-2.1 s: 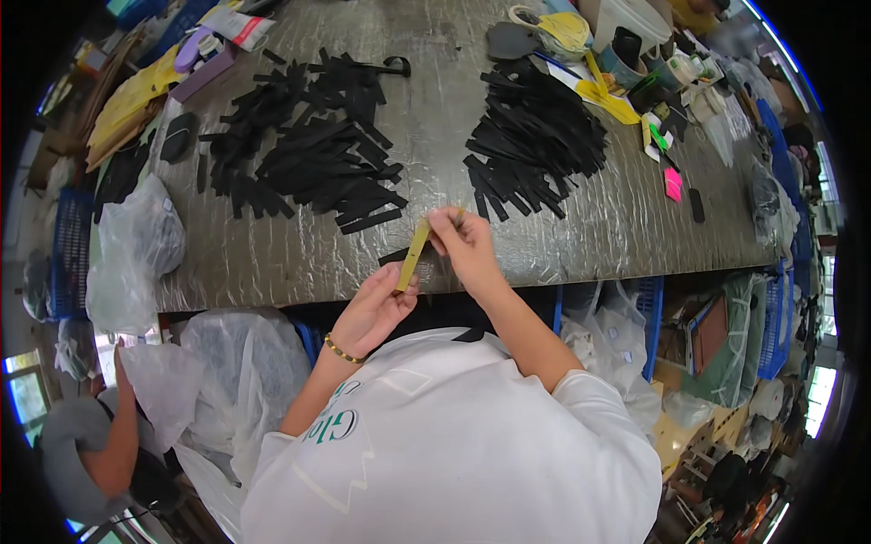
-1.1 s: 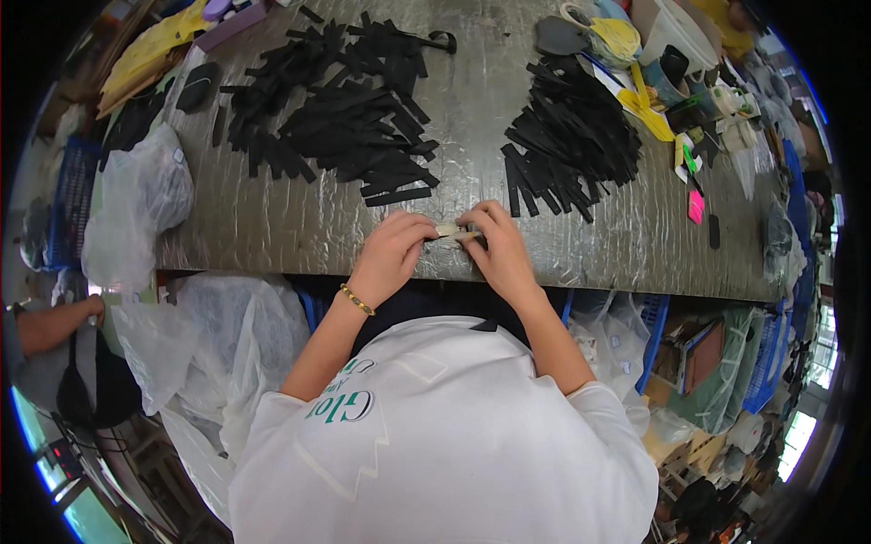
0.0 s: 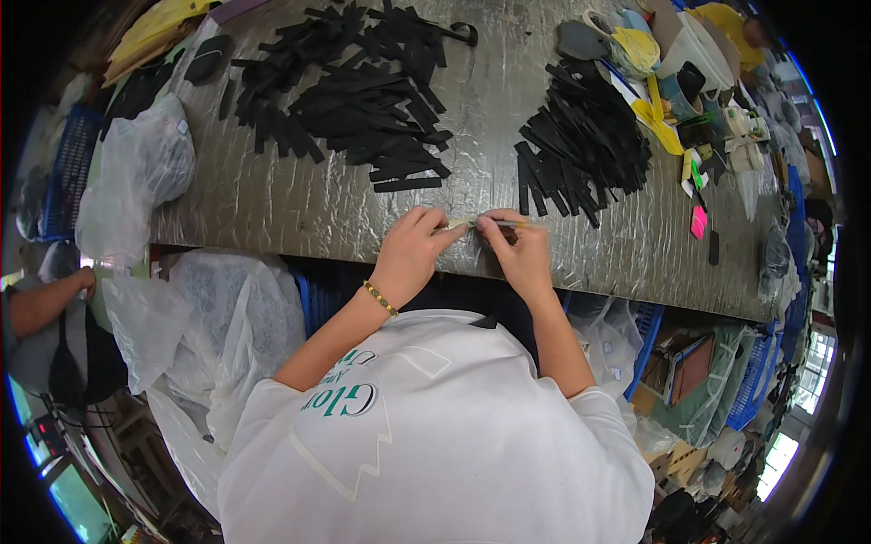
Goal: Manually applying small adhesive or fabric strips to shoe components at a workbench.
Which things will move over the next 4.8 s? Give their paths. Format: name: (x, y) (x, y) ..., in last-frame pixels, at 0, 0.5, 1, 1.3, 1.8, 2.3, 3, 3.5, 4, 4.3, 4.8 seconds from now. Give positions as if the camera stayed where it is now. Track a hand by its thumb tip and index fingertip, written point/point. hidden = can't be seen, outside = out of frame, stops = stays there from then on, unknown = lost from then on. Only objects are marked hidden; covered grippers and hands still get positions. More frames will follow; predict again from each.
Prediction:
yellowish template strip: (456, 224) (457, 224) (451, 228) (449, 227) (445, 225) (452, 237) (405, 200) (441, 217) (447, 215) stops
slim marking pen: (510, 223) (507, 222) (490, 226) (484, 225) (472, 225) (479, 260) (456, 237) (470, 231) (474, 228) (492, 208) (523, 201)
black fabric strip: hidden hidden hidden hidden (452, 224) (458, 230) (508, 177) stops
black fabric strip: (408, 184) (408, 184) (408, 184) (408, 184) (408, 184) (408, 184) (425, 202) (460, 217) (466, 211) hidden hidden
left hand: (438, 245)/(463, 229) (438, 243)/(464, 229) (440, 234)/(462, 196) (441, 232)/(456, 189) (438, 231)/(442, 210) (427, 244)/(432, 232) (383, 218)/(383, 204) (414, 230)/(427, 220) (423, 235)/(438, 222) (424, 235)/(447, 221) (427, 235)/(453, 219)
right hand: (484, 223)/(482, 223) (485, 220)/(485, 221) (466, 228)/(465, 226) (461, 226)/(461, 223) (480, 227)/(475, 212) (489, 242)/(471, 225) (467, 225)/(450, 201) (462, 230)/(466, 211) (462, 227)/(473, 218) (484, 211)/(488, 207) (526, 187)/(490, 198)

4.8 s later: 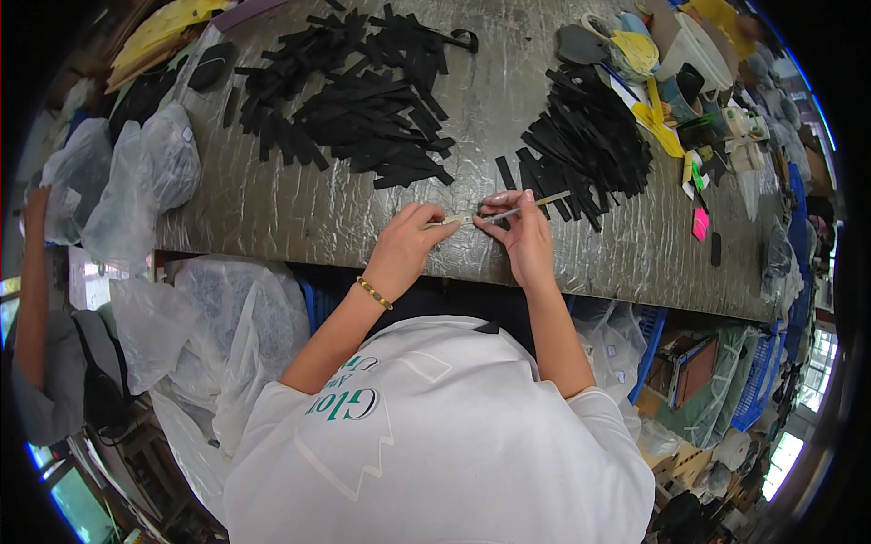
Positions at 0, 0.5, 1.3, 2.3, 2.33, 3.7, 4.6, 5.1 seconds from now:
yellowish template strip: (452, 220) (452, 220) (447, 224) (405, 208) (402, 205) (462, 228) (472, 226) (473, 226)
slim marking pen: (525, 207) (507, 218) (487, 221) (479, 250) (489, 246) (491, 239) (522, 228) (516, 228)
black fabric strip: hidden hidden hidden (451, 219) (466, 213) (507, 196) stops
black fabric strip: hidden hidden (404, 180) (404, 180) (404, 180) (484, 226) hidden hidden
left hand: (431, 241)/(456, 225) (432, 241)/(456, 227) (435, 231)/(455, 193) (397, 223)/(394, 214) (392, 221)/(390, 213) (444, 246)/(454, 235) (451, 244)/(469, 233) (451, 245)/(470, 234)
right hand: (528, 193)/(493, 204) (480, 217)/(477, 220) (458, 223)/(457, 220) (481, 234)/(483, 216) (489, 233)/(491, 216) (483, 238)/(495, 228) (503, 222)/(497, 228) (495, 225)/(494, 228)

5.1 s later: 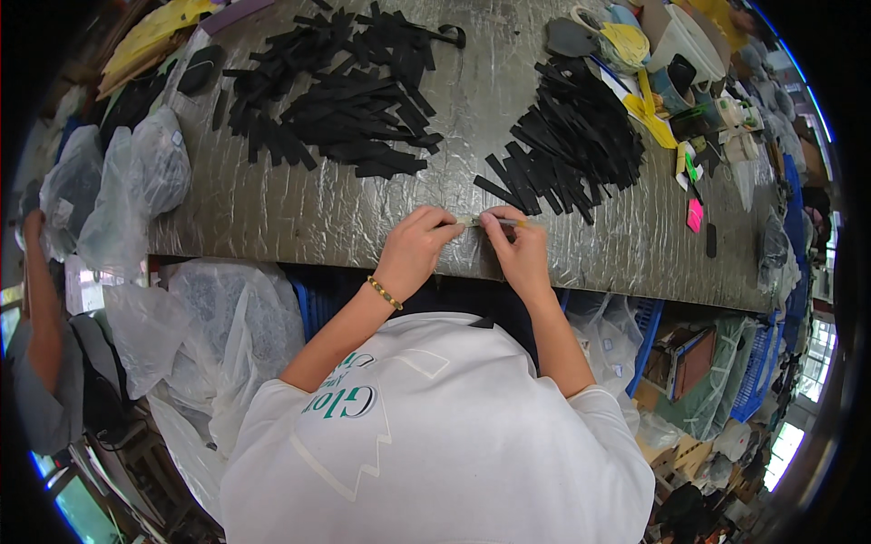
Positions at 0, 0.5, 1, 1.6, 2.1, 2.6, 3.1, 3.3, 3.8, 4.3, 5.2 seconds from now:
yellowish template strip: (463, 222) (451, 223) (456, 222) (392, 192) (367, 182) (449, 226) (452, 233) (454, 233) (456, 233) (455, 232) (448, 237)
slim marking pen: (506, 222) (487, 223) (473, 225) (488, 242) (432, 194) (475, 264) (478, 248) (479, 249) (510, 233) (504, 232) (470, 237)
black fabric strip: hidden hidden (468, 216) (462, 208) (500, 183) stops
black fabric strip: hidden hidden hidden hidden (404, 173) (456, 235) (472, 232) (479, 239) hidden hidden hidden
left hand: (441, 241)/(460, 229) (445, 231)/(458, 192) (445, 232)/(458, 197) (379, 207)/(378, 198) (360, 200)/(355, 190) (432, 240)/(435, 230) (433, 251)/(443, 240) (436, 251)/(447, 240) (433, 254)/(456, 239) (434, 254)/(457, 240) (438, 243)/(452, 203)
right hand: (485, 220)/(484, 222) (464, 224)/(463, 226) (479, 229)/(473, 212) (489, 228)/(491, 210) (429, 187)/(429, 172) (473, 247)/(474, 229) (466, 243)/(476, 235) (467, 243)/(476, 236) (485, 231)/(482, 233) (479, 231)/(478, 230) (462, 234)/(458, 227)

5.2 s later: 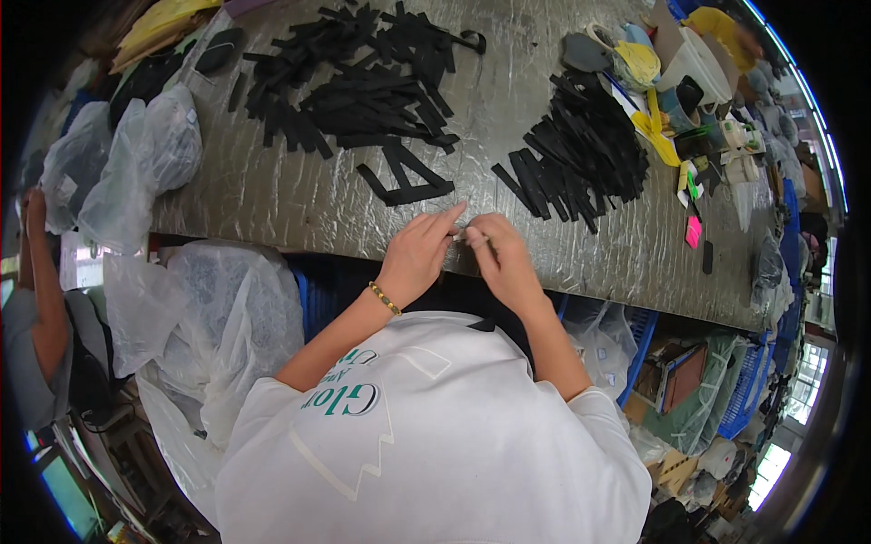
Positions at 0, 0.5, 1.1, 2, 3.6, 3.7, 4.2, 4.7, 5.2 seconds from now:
yellowish template strip: (457, 237) (451, 226) (401, 191) (462, 238) (466, 237) (464, 237) (463, 235) (455, 218) (402, 190)
slim marking pen: (479, 238) (475, 235) (447, 230) (486, 246) (514, 239) (503, 237) (485, 238) (486, 237) (448, 223)
black fabric strip: hidden (457, 236) (515, 189) (515, 189) (515, 189) (515, 189) (515, 189) (515, 189) hidden
black fabric strip: (419, 194) (419, 194) (425, 193) (492, 238) hidden hidden hidden (459, 237) (515, 198)
left hand: (447, 242)/(465, 204) (431, 239)/(434, 228) (391, 210)/(388, 202) (438, 251)/(451, 241) (447, 246)/(469, 228) (450, 243)/(469, 219) (451, 242)/(465, 217) (432, 232)/(434, 222) (392, 208)/(390, 197)
right hand: (471, 235)/(468, 228) (475, 240)/(474, 218) (459, 213)/(455, 196) (480, 251)/(492, 236) (483, 238)/(483, 234) (474, 237)/(474, 234) (478, 237)/(479, 229) (479, 242)/(482, 222) (460, 207)/(459, 191)

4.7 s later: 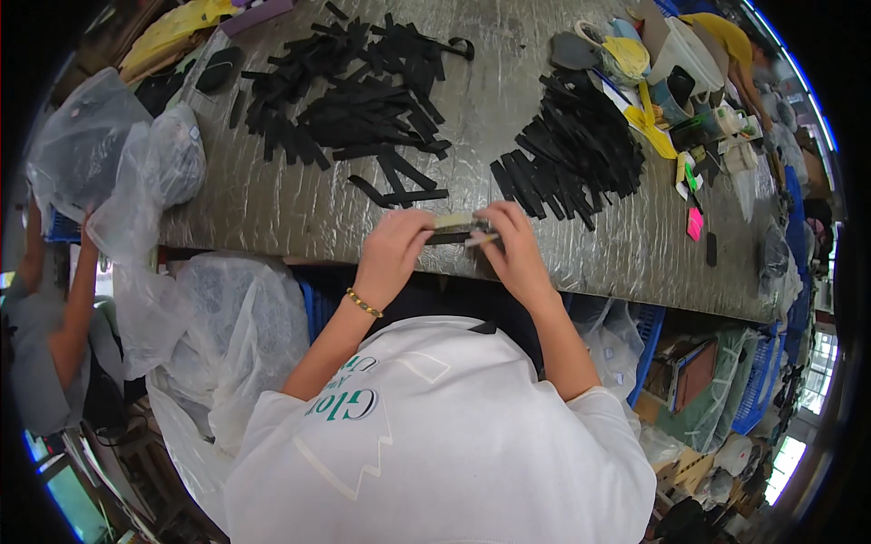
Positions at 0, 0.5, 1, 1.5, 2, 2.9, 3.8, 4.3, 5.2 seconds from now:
yellowish template strip: (449, 222) (396, 197) (455, 236) (457, 243) (460, 242) (459, 241) (458, 240) (437, 245) (416, 223)
slim marking pen: (482, 239) (444, 228) (476, 266) (482, 260) (499, 235) (510, 244) (472, 248) (477, 270) (433, 274)
black fabric strip: (449, 238) (501, 196) (501, 196) (501, 196) (501, 196) (501, 196) (501, 196) (501, 196) hidden
black fabric strip: (415, 196) (424, 196) (463, 244) (482, 247) hidden hidden (454, 247) (464, 241) (507, 210)
black fabric strip: (367, 189) (367, 189) (367, 189) (367, 189) (367, 189) (367, 189) (367, 189) (367, 189) (411, 232)
left hand: (428, 237)/(429, 227) (388, 216)/(385, 204) (435, 249)/(440, 240) (430, 259)/(447, 247) (435, 262)/(456, 248) (438, 263)/(463, 247) (442, 250)/(452, 235) (425, 255)/(421, 244) (397, 237)/(400, 225)
right hand: (475, 244)/(476, 225) (456, 212)/(454, 196) (473, 257)/(479, 243) (471, 254)/(482, 245) (496, 237)/(495, 235) (484, 241)/(484, 242) (476, 252)/(471, 234) (475, 257)/(476, 240) (440, 246)/(431, 232)

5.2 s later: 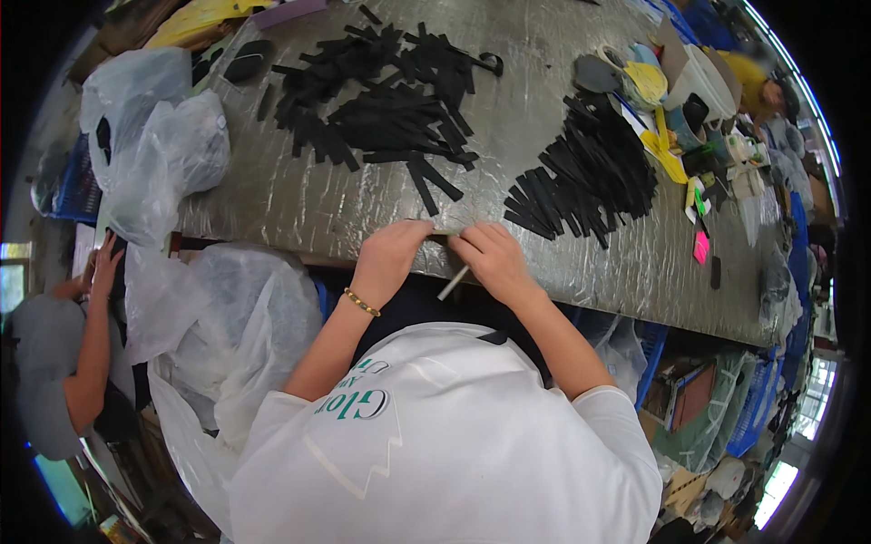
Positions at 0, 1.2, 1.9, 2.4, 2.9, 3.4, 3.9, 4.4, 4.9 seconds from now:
yellowish template strip: (441, 231) (483, 250) (485, 250) (485, 250) (474, 250) (480, 250) (426, 219) (386, 204) (473, 243)
slim marking pen: (453, 283) (501, 269) (532, 254) (527, 252) (510, 254) (495, 255) (509, 265) (452, 229) (495, 257)
black fabric strip: (440, 239) (506, 260) hidden hidden hidden hidden (492, 232) (531, 220) (531, 220)
black fabric strip: (422, 189) (422, 189) (422, 189) (422, 189) (422, 189) (422, 189) (422, 189) (422, 212) (490, 241)
left hand: (421, 243)/(426, 232) (456, 271)/(477, 255) (463, 270)/(487, 256) (463, 268)/(486, 256) (467, 258)/(488, 221) (469, 256)/(484, 232) (419, 234)/(417, 222) (387, 215)/(381, 203) (455, 251)/(459, 243)
right hand: (463, 256)/(455, 241) (493, 262)/(501, 251) (507, 250)/(504, 251) (506, 249)/(505, 250) (483, 252)/(483, 249) (500, 260)/(497, 241) (503, 257)/(510, 239) (445, 228)/(453, 216) (492, 261)/(494, 237)

